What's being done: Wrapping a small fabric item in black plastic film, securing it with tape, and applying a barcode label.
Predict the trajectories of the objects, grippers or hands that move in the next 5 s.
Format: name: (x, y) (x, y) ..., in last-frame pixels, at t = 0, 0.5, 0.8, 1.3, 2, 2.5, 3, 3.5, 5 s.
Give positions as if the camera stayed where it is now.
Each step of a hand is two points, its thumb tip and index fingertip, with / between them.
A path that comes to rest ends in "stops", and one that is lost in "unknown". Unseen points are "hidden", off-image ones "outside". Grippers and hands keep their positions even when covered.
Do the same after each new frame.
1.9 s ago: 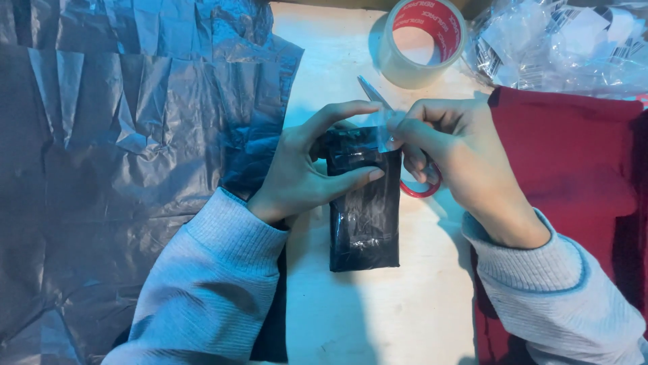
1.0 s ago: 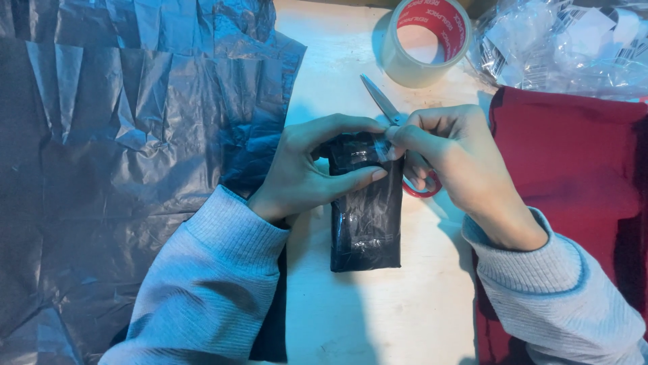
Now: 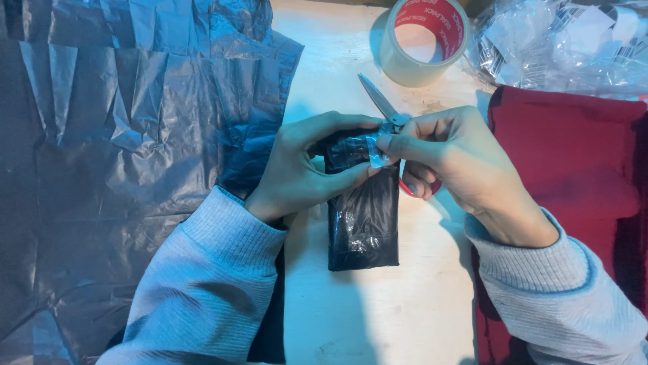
black plastic-wrapped package: (362, 201) (362, 200) (361, 201) (360, 201) (360, 201) (358, 202) (357, 200) (357, 202) (378, 149)
left hand: (375, 167)/(376, 124) (358, 136)/(373, 122) (356, 135)/(372, 123) (355, 137)/(370, 121) (367, 153)/(372, 124) (367, 152)/(372, 125) (372, 165)/(369, 120) (373, 171)/(368, 116) (349, 144)/(336, 78)
right hand: (379, 144)/(395, 167) (372, 143)/(389, 172) (372, 142)/(387, 173) (369, 148)/(399, 181) (376, 152)/(406, 174) (374, 154)/(425, 181) (381, 120)/(412, 159) (383, 121)/(394, 117) (361, 204)/(404, 123)

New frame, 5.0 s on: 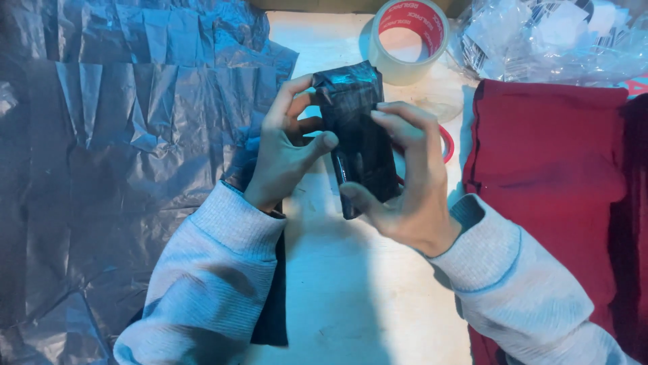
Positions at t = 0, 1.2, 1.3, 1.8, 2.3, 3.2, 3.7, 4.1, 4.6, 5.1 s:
black plastic-wrapped package: (357, 140) (363, 187) (363, 186) (363, 187) (362, 185) (359, 185) (363, 188) (363, 189) (363, 189) (365, 177)
left hand: (331, 136)/(322, 80) (331, 119)/(336, 133) (329, 117)/(331, 124) (331, 118)/(332, 130) (320, 109)/(335, 120) (326, 115)/(329, 123) (330, 119)/(331, 126) (329, 120)/(332, 128) (327, 119)/(330, 127) (323, 111)/(326, 119)
right hand: (342, 188)/(377, 115) (403, 122)/(392, 136) (404, 122)/(395, 138) (404, 121)/(393, 139) (408, 117)/(396, 138) (408, 114)/(398, 121) (405, 121)/(396, 128) (398, 120)/(395, 130) (406, 114)/(400, 135) (388, 138)/(408, 100)

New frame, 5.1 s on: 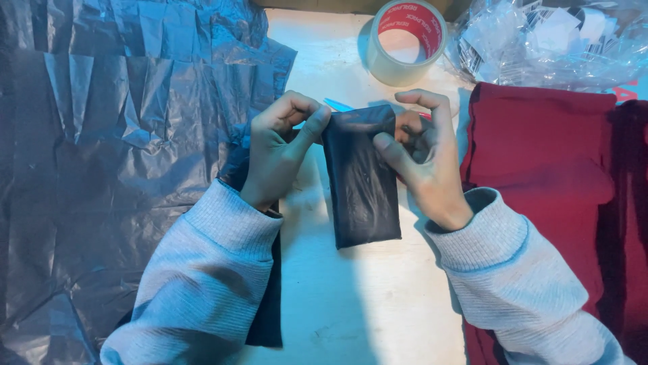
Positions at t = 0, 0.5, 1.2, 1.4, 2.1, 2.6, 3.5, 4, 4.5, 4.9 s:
black plastic-wrapped package: (362, 176) (358, 157) (360, 173) (360, 171) (363, 117) (369, 94) (366, 94) (367, 90) (358, 119) (362, 133)
left hand: (322, 109)/(325, 118) (355, 147)/(326, 89) (351, 136)/(358, 116) (346, 131)/(353, 117) (351, 142)/(344, 96) (362, 170)/(350, 92) (358, 154)/(347, 101) (358, 162)/(348, 95) (356, 154)/(350, 101) (353, 150)/(356, 99)
right hand: (385, 137)/(406, 100) (372, 149)/(410, 85) (375, 142)/(377, 135) (377, 136)/(377, 130) (372, 144)/(377, 118) (364, 161)/(380, 92) (372, 159)/(379, 94) (369, 162)/(378, 93) (370, 156)/(368, 115) (367, 155)/(362, 115)

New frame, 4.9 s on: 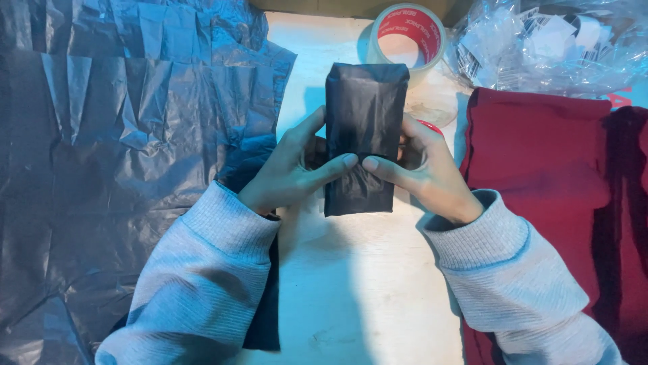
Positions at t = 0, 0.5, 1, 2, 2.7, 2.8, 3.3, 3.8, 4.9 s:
black plastic-wrapped package: (362, 139) (362, 155) (361, 174) (364, 199) (373, 153) (372, 147) (345, 144) (358, 156) (357, 141)
left hand: (354, 155)/(357, 105) (360, 157)/(358, 115) (354, 145)/(359, 119) (332, 128)/(332, 157) (351, 149)/(333, 106) (342, 133)/(322, 98) (327, 128)/(358, 112) (352, 158)/(368, 130) (350, 153)/(355, 108)
right hand: (368, 160)/(362, 120) (367, 161)/(362, 132) (362, 161)/(364, 140) (389, 125)/(380, 148) (440, 110)/(429, 94) (450, 122)/(432, 91) (412, 129)/(419, 116) (400, 128)/(419, 95) (383, 136)/(413, 86)

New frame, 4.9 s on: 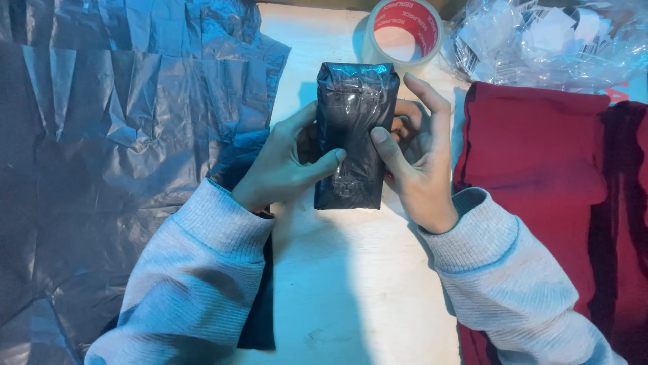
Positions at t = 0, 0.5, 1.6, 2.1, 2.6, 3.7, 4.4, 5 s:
black plastic-wrapped package: (353, 137) (351, 174) (340, 152) (350, 152) (351, 147) (344, 158) (356, 136) (367, 167)
red-handled scissors: (368, 134) (368, 134) (368, 134) (368, 134) (368, 134) (396, 105) (408, 101) (408, 101)
left hand: (346, 149)/(351, 103) (346, 140)/(358, 118) (287, 98)/(321, 127) (305, 103)/(313, 109) (304, 110)/(331, 98) (319, 115)/(317, 121) (320, 113)/(318, 100) (299, 111)/(327, 81)
right hand: (381, 131)/(411, 80) (377, 138)/(393, 93) (321, 203)/(359, 132) (389, 153)/(363, 121) (371, 161)/(366, 117) (413, 125)/(414, 104) (413, 120)/(395, 97) (398, 143)/(386, 129)

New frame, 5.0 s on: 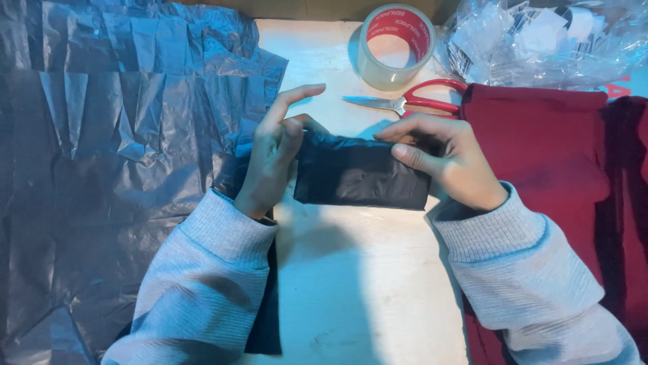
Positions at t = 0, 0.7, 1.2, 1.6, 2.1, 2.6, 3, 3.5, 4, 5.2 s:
black plastic-wrapped package: (362, 172) (370, 142) (376, 134) (369, 148) (359, 175) (365, 182) (362, 179) (363, 180) (365, 179) (358, 133)
white barcode label: hidden hidden hidden hidden hidden outside hidden hidden hidden (368, 132)
left hand: (293, 123)/(321, 91) (319, 125)/(316, 85) (296, 111)/(303, 110) (301, 116)/(295, 110) (316, 122)/(321, 109) (330, 128)/(335, 121) (326, 125)/(331, 117) (324, 125)/(333, 121) (328, 125)/(335, 121) (310, 106)/(323, 98)
right hand: (393, 148)/(381, 135) (413, 118)/(421, 90) (444, 98)/(452, 79) (435, 105)/(440, 93) (404, 135)/(393, 130) (547, 25)/(530, 15) (543, 29)/(525, 15) outside outside (380, 131)/(386, 128)

